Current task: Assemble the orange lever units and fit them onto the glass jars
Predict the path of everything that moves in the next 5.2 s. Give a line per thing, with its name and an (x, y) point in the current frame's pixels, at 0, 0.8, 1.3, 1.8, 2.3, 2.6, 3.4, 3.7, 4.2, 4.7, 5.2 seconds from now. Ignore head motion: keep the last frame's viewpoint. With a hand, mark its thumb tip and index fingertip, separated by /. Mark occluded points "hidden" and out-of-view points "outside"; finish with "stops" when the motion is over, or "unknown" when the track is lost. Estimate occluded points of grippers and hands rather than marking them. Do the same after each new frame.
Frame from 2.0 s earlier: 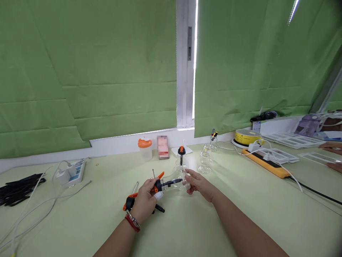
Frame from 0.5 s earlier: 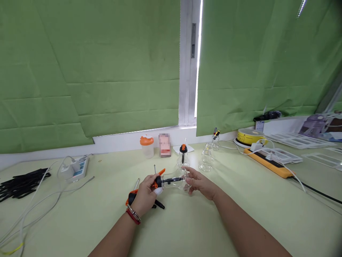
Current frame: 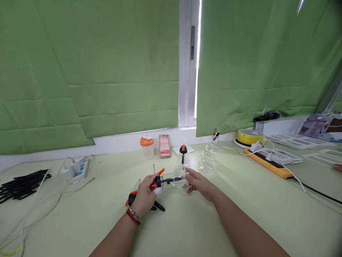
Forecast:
right hand: (186, 174)/(182, 169) (186, 174)/(182, 168) (186, 176)/(182, 167) (187, 170)/(182, 177) (185, 176)/(182, 168) (187, 171)/(182, 175) (186, 172)/(181, 172) (187, 171)/(181, 175) (187, 178)/(181, 168) (186, 171)/(181, 177) (188, 170)/(184, 183)

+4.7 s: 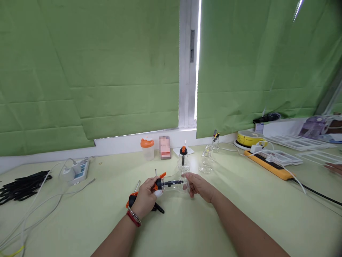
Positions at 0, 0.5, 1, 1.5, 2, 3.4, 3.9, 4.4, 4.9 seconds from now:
right hand: (186, 173)/(182, 178) (188, 171)/(184, 184) (186, 181)/(182, 168) (185, 177)/(181, 171) (186, 173)/(182, 177) (186, 175)/(183, 178) (187, 173)/(183, 179) (187, 174)/(182, 179) (181, 199)/(178, 175)

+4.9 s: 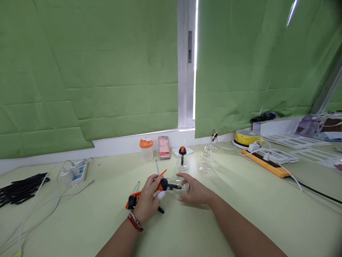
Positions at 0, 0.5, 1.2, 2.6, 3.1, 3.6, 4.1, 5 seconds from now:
black and orange lever unit: (166, 185) (191, 165) (196, 156) stops
clear glass jar: (180, 188) (193, 175) (196, 167) stops
black and orange lever unit: (160, 210) (160, 210) (160, 210) (146, 194) (146, 194) (153, 182) (162, 186) (159, 187)
clear glass jar: (205, 161) (205, 161) (205, 161) (223, 155) (186, 168) (188, 175) (190, 170) (185, 184)
left hand: (162, 191)/(164, 175) (161, 191)/(168, 180) (157, 188)/(163, 182) (143, 199)/(153, 187) (140, 201)/(151, 189) (153, 189)/(154, 179) (163, 194)/(162, 182) (161, 195)/(159, 183)
right hand: (181, 199)/(177, 175) (189, 182)/(194, 168) (192, 170)/(200, 165) (216, 157)/(231, 156) (190, 181)/(192, 164) (192, 188)/(190, 170) (197, 177)/(195, 165) (190, 185)/(186, 177)

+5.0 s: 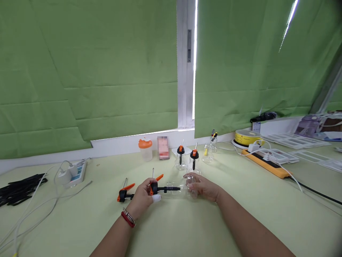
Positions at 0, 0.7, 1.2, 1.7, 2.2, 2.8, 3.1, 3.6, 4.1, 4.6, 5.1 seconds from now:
black and orange lever unit: (158, 188) (162, 190) (162, 191) (162, 193) (160, 195) (161, 195) (159, 192) (159, 193) (159, 192) (160, 194) (158, 191)
clear glass jar: (183, 187) (180, 189) (180, 189) (180, 190) (178, 193) (180, 194) (178, 190) (178, 192) (178, 191) (179, 193) (177, 189)
left hand: (160, 197)/(158, 184) (165, 200)/(161, 187) (169, 200)/(163, 187) (169, 203)/(164, 190) (168, 206)/(166, 190) (169, 208)/(167, 191) (168, 203)/(164, 188) (168, 205)/(166, 185) (168, 203)/(165, 186) (169, 206)/(167, 186) (168, 202)/(164, 186)
right hand: (189, 186)/(186, 178) (186, 190)/(181, 180) (186, 191)/(180, 180) (187, 194)/(180, 181) (184, 192)/(179, 182) (184, 176)/(179, 187) (186, 187)/(181, 176) (185, 177)/(182, 193) (188, 188)/(181, 176) (186, 178)/(181, 190) (188, 189)/(180, 175)

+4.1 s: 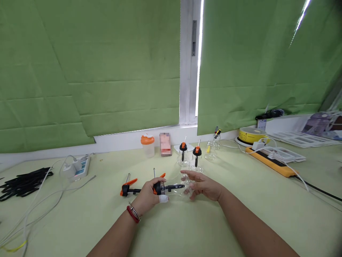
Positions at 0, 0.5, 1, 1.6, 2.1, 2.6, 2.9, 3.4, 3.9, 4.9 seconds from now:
right hand: (190, 185)/(183, 172) (188, 174)/(183, 186) (190, 185)/(182, 171) (188, 172)/(188, 193) (189, 185)/(182, 173) (188, 172)/(185, 189) (189, 185)/(182, 170) (188, 175)/(183, 185) (188, 186)/(182, 172) (187, 182)/(181, 174)

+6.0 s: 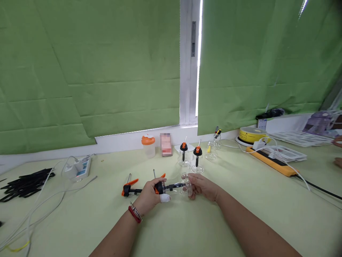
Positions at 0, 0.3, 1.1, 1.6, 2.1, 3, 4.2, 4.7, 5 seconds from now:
right hand: (188, 176)/(182, 179) (189, 173)/(184, 183) (188, 177)/(183, 181) (190, 183)/(183, 170) (189, 181)/(183, 178) (189, 187)/(182, 174) (187, 179)/(185, 185) stops

